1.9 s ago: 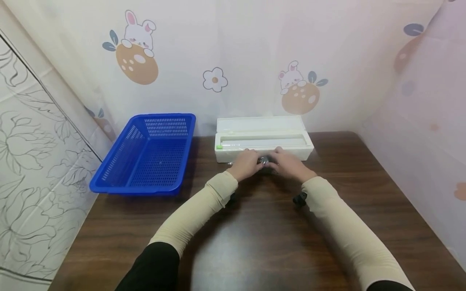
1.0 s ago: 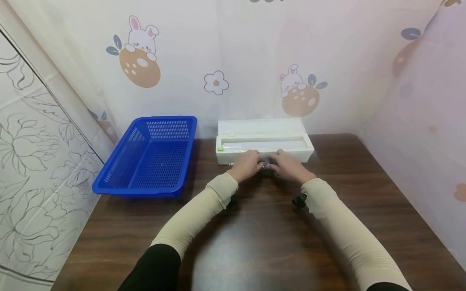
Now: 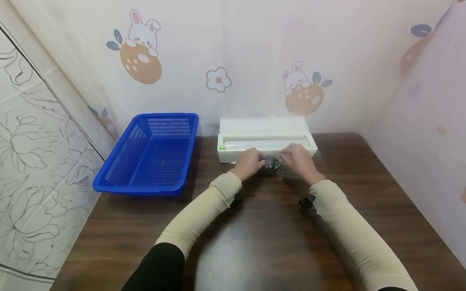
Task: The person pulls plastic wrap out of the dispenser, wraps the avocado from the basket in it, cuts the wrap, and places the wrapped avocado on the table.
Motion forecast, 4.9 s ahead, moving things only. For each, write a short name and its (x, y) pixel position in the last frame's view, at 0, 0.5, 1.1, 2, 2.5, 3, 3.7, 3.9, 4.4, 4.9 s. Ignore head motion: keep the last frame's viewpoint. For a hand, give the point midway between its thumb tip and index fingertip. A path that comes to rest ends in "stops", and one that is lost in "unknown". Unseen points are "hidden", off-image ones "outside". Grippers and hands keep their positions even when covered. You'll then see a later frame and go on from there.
right hand: (286, 155) (279, 162) (280, 164) (276, 162) (275, 161) (278, 161) stops

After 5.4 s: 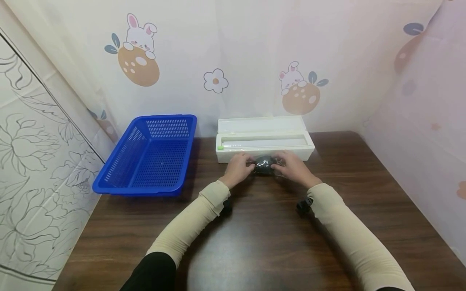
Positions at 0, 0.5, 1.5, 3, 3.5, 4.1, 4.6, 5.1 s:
clear plastic wrap sheet: (263, 163) (263, 164) (261, 164) (247, 167) stops
left hand: (262, 163) (260, 162) (259, 160) (246, 149) (238, 147) (235, 147) stops
right hand: (279, 162) (279, 162) (275, 158) (266, 152) (264, 153) (266, 153) (268, 154) (270, 153)

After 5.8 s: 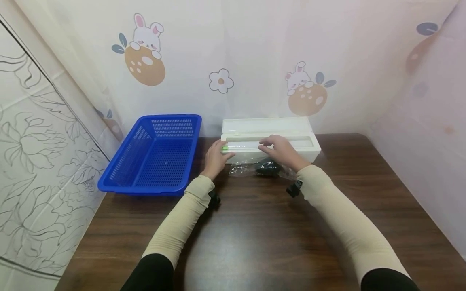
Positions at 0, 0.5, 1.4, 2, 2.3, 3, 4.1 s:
right hand: (266, 146) (250, 144) (233, 148) (234, 148) (236, 149) stops

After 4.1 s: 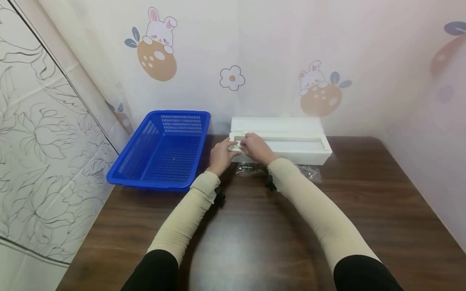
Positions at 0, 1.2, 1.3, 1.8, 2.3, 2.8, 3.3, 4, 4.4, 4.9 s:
green sliding cutter: (240, 145) (258, 147) (257, 146) (257, 147) (278, 147) (295, 148) (305, 149) (321, 148) (323, 149) (326, 149)
right hand: (248, 147) (262, 148) (262, 148) (263, 148) (284, 148) (305, 149) (317, 150) (330, 149) (332, 150) (336, 149)

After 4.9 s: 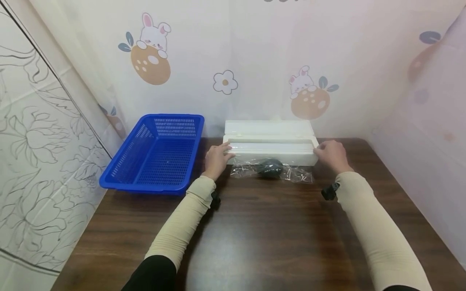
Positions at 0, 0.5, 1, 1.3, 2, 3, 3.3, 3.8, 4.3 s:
left hand: (240, 151) (241, 151) (240, 151) (241, 151) (241, 151) (241, 152) (241, 152) (241, 146) (268, 164)
right hand: (326, 150) (326, 149) (326, 148) (326, 151) (308, 157) (283, 168) (281, 167) stops

